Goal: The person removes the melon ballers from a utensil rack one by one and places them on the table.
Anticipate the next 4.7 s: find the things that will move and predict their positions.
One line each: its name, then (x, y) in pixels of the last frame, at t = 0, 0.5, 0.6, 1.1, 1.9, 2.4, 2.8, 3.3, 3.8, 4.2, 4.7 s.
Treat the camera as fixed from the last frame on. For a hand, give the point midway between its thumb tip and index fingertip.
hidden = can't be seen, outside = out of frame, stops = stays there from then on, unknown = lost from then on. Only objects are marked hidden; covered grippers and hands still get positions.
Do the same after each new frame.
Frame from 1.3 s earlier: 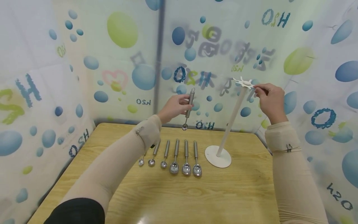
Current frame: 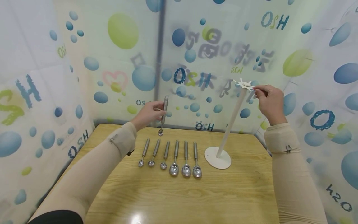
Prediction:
small steel melon baller: (164, 116) (158, 119) (157, 119) (149, 123) (137, 135) (134, 141) (134, 143) (135, 147) stops
left hand: (163, 108) (157, 109) (156, 110) (147, 113) (137, 125) (133, 131) (133, 134) (134, 138) stops

